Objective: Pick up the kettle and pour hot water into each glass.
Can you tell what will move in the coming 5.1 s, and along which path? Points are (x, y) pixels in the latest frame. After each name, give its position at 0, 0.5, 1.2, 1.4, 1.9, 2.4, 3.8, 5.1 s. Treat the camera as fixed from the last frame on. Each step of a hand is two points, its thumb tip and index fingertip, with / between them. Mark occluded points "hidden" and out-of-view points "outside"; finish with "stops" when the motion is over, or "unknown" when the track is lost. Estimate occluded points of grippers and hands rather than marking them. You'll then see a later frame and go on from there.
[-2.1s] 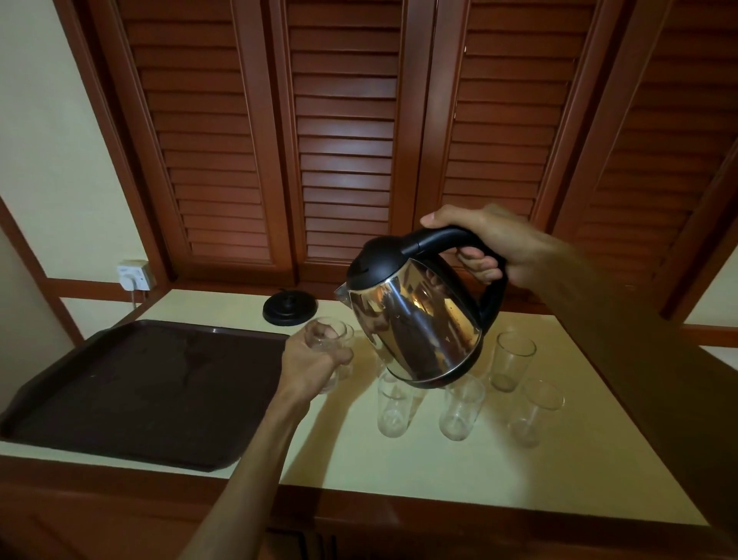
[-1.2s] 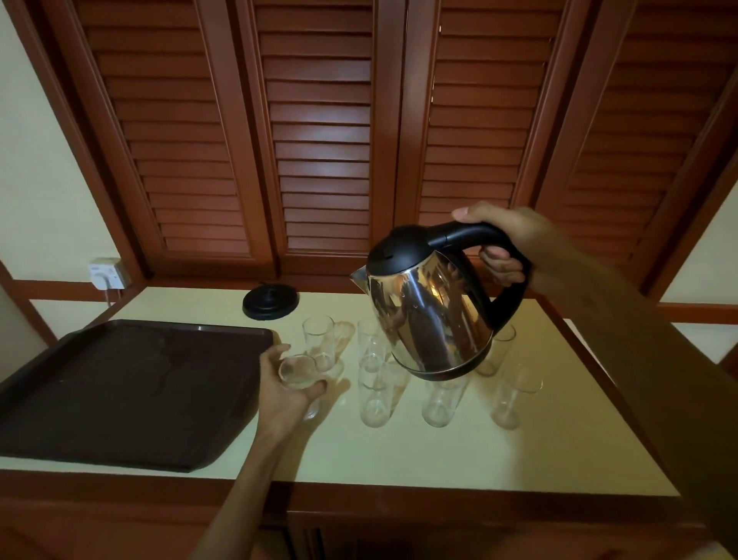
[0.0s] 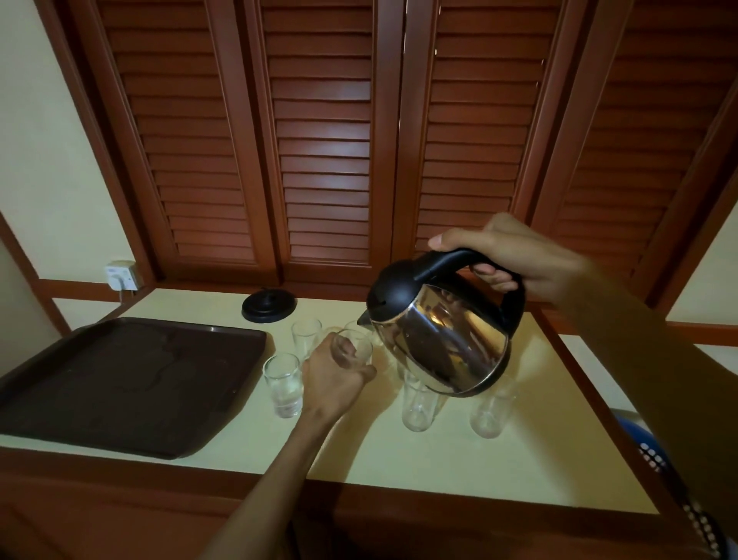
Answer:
steel kettle with black handle: (443, 326) (452, 332) (466, 319) (467, 318) (459, 318) (454, 319) (504, 321) (508, 348)
clear drinking glass: (352, 359) (356, 370) (345, 388) (345, 388) (352, 354) (350, 343) (354, 394) (354, 394)
clear drinking glass: (420, 403) (420, 403) (420, 403) (420, 403) (420, 403) (420, 403) (420, 403) (403, 366)
left hand: (374, 372)/(354, 360) (374, 392)/(360, 377) (363, 408)/(349, 398) (365, 409)/(351, 396) (370, 374)/(360, 363) (372, 351)/(362, 338) (421, 370)/(388, 332) (419, 385)/(405, 368)
right hand: (430, 244)/(468, 273) (408, 255)/(451, 271) (422, 238)/(462, 257) (424, 240)/(466, 256) (432, 231)/(458, 255) (443, 224)/(472, 258) (528, 231)/(535, 260) (497, 260)/(551, 292)

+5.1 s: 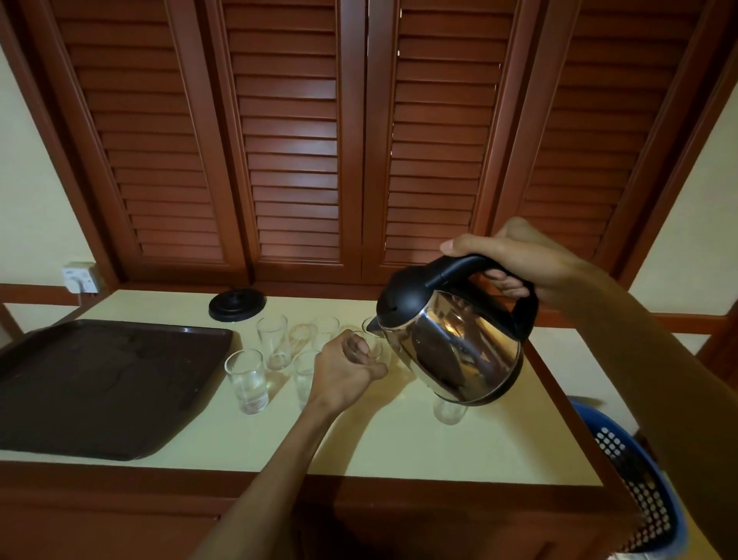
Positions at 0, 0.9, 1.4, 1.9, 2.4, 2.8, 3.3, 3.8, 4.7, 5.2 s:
steel kettle with black handle: (452, 331) (459, 340) (477, 326) (486, 318) (488, 315) (466, 322) (459, 321) (458, 325) (452, 302) (515, 307)
clear drinking glass: (364, 357) (358, 374) (353, 384) (354, 390) (356, 388) (361, 362) (354, 333) (367, 368) (365, 379) (372, 378)
left hand: (379, 374)/(367, 359) (378, 395)/(361, 382) (372, 403)/(356, 392) (374, 409)/(356, 398) (373, 407)/(356, 398) (383, 362)/(372, 348) (378, 330)/(367, 317) (386, 368)/(377, 356) (385, 386)/(374, 370) (395, 375)/(361, 353)
right hand: (441, 248)/(489, 277) (422, 260)/(461, 281) (437, 239)/(477, 262) (445, 226)/(497, 246) (448, 221)/(493, 241) (469, 226)/(489, 255) (485, 224)/(513, 266) (493, 236)/(524, 278) (497, 224)/(518, 265) (548, 228)/(567, 262)

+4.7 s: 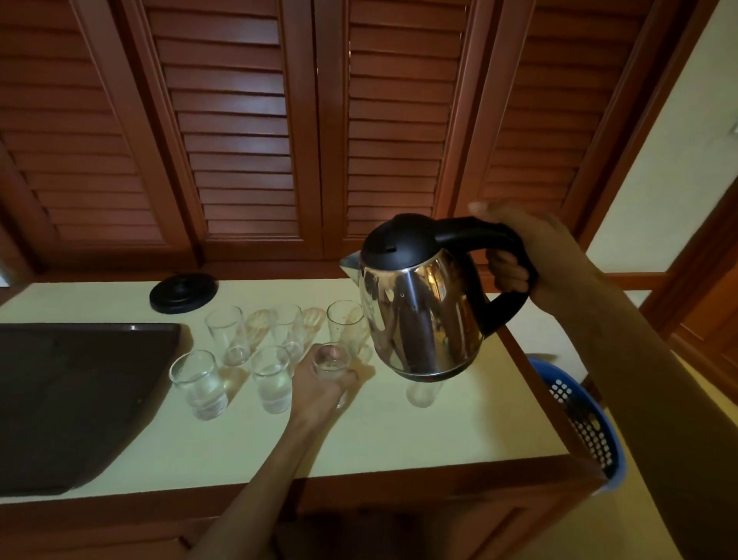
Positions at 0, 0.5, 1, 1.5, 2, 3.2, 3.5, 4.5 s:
steel kettle with black handle: (427, 296) (494, 295) (537, 302) (546, 321) (546, 326) (582, 288) (599, 277) (589, 301)
clear drinking glass: (423, 391) (423, 391) (427, 369) (410, 369) (411, 357) (407, 375) (409, 379) (426, 359)
left hand: (356, 377)/(343, 362) (365, 365)/(327, 345) (467, 377)/(421, 339) (444, 380)/(427, 367) (437, 376)/(424, 360) (438, 396)/(417, 382) (445, 400)/(419, 384) (465, 364)/(441, 348)
right hand: (477, 206)/(498, 250) (530, 207)/(548, 244) (561, 221)/(574, 256) (560, 245)/(583, 278) (522, 257)/(570, 282) (533, 216)/(577, 219) (551, 201)/(600, 208) (554, 215)/(605, 238)

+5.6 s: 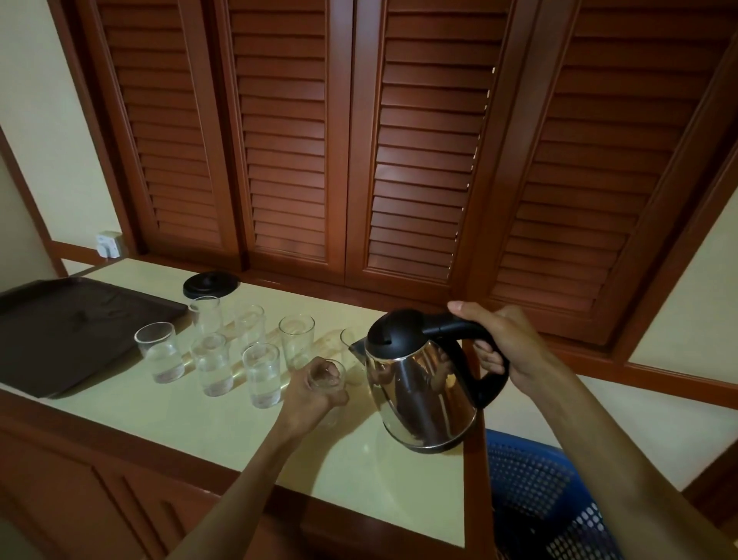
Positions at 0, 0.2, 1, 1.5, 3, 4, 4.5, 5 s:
steel kettle with black handle: (424, 379) (424, 380) (439, 366) (444, 359) (464, 325) (477, 323) (485, 314) (479, 331)
clear drinking glass: (355, 352) (355, 352) (355, 352) (359, 355) (362, 372) (350, 389) stops
left hand: (345, 404)/(337, 385) (343, 403)/(335, 383) (370, 365)/(362, 330) (374, 365)/(355, 336) (378, 392)/(376, 359) (365, 406)/(363, 372) (365, 408)/(362, 375) (373, 402)/(368, 370)
right hand: (451, 307)/(480, 348) (452, 311)/(481, 353) (471, 298)/(498, 341) (480, 289)/(507, 335) (422, 248)/(486, 256) (414, 236)/(482, 246) (421, 219)/(487, 229) (423, 235)/(491, 247)

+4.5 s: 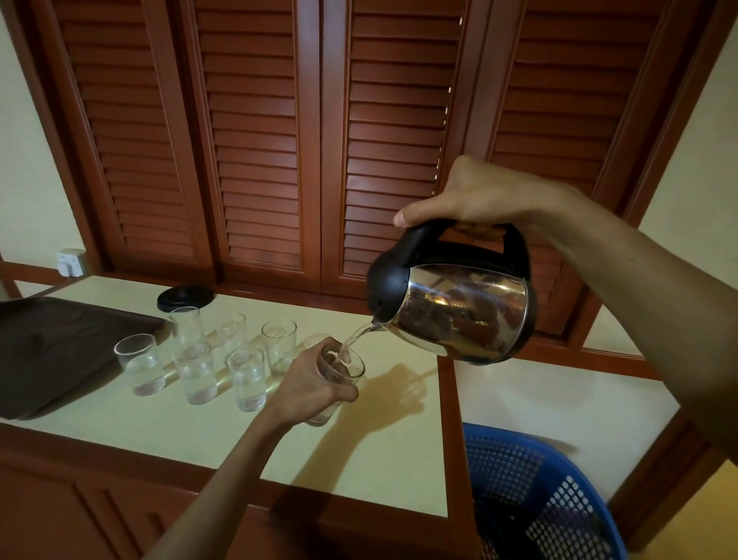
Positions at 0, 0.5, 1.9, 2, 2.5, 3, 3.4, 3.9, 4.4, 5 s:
steel kettle with black handle: (452, 298) (448, 312) (426, 329) (426, 331) (413, 332) (391, 304) (371, 275) (325, 250) (299, 250) (307, 250)
clear drinking glass: (337, 382) (340, 378) (338, 340) (337, 344) (334, 349) stops
clear drinking glass: (280, 345) (280, 345) (280, 345) (280, 345) (280, 345) (280, 345) (278, 330) (246, 270) (255, 290) (262, 306)
left hand: (351, 397)/(346, 368) (358, 391)/(352, 362) (362, 341)/(334, 325) (358, 345)/(332, 327) (354, 353)/(329, 331) (295, 339)/(292, 320) (281, 341)/(284, 308) (259, 262)/(264, 253) (269, 302)/(275, 280) (277, 321)/(280, 299)
right hand: (394, 219)/(449, 225) (396, 233)/(454, 241) (444, 263)/(470, 298) (443, 265)/(470, 300) (426, 268)/(452, 299) (407, 239)/(430, 273) (387, 213)/(405, 242) (350, 187)/(362, 218) (288, 194)/(314, 218) (272, 201)/(315, 215)

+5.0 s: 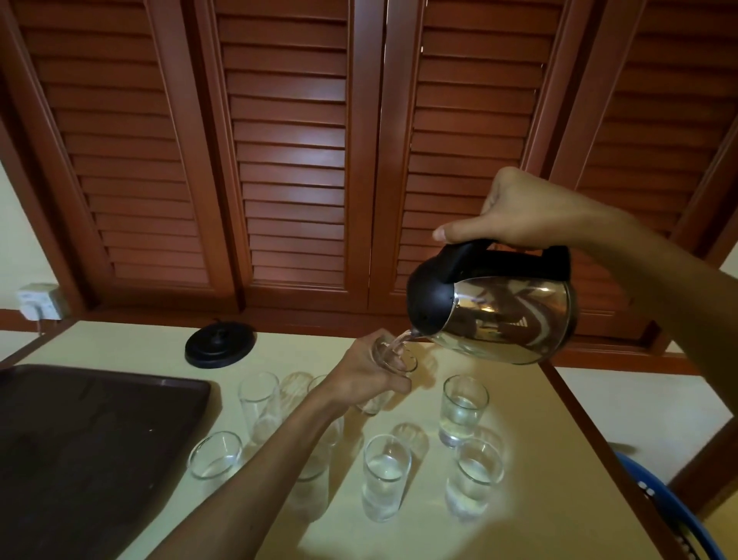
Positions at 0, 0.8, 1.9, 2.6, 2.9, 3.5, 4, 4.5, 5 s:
steel kettle with black handle: (494, 305) (519, 289) (506, 310) (500, 320) (499, 328) (481, 333) (465, 333) (455, 310) (457, 303)
clear drinking glass: (385, 373) (388, 377) (395, 369) (403, 370) (398, 390) (395, 400) stops
clear drinking glass: (327, 418) (327, 418) (327, 418) (327, 418) (327, 418) (327, 418) (327, 407) (334, 334) (322, 337)
left hand: (406, 390)/(401, 358) (402, 395)/(401, 363) (409, 379)/(404, 348) (430, 371)/(410, 346) (423, 397)/(394, 361) (422, 411)/(390, 368) (351, 425)/(348, 374) (338, 345)/(326, 313) (345, 332)/(343, 310)
right hand: (436, 236)/(486, 250) (448, 218)/(503, 231) (443, 234)/(502, 247) (505, 222)/(545, 267) (509, 230)/(551, 275) (492, 237)/(530, 287) (486, 240)/(519, 283) (503, 223)/(522, 267) (490, 208)/(512, 255)

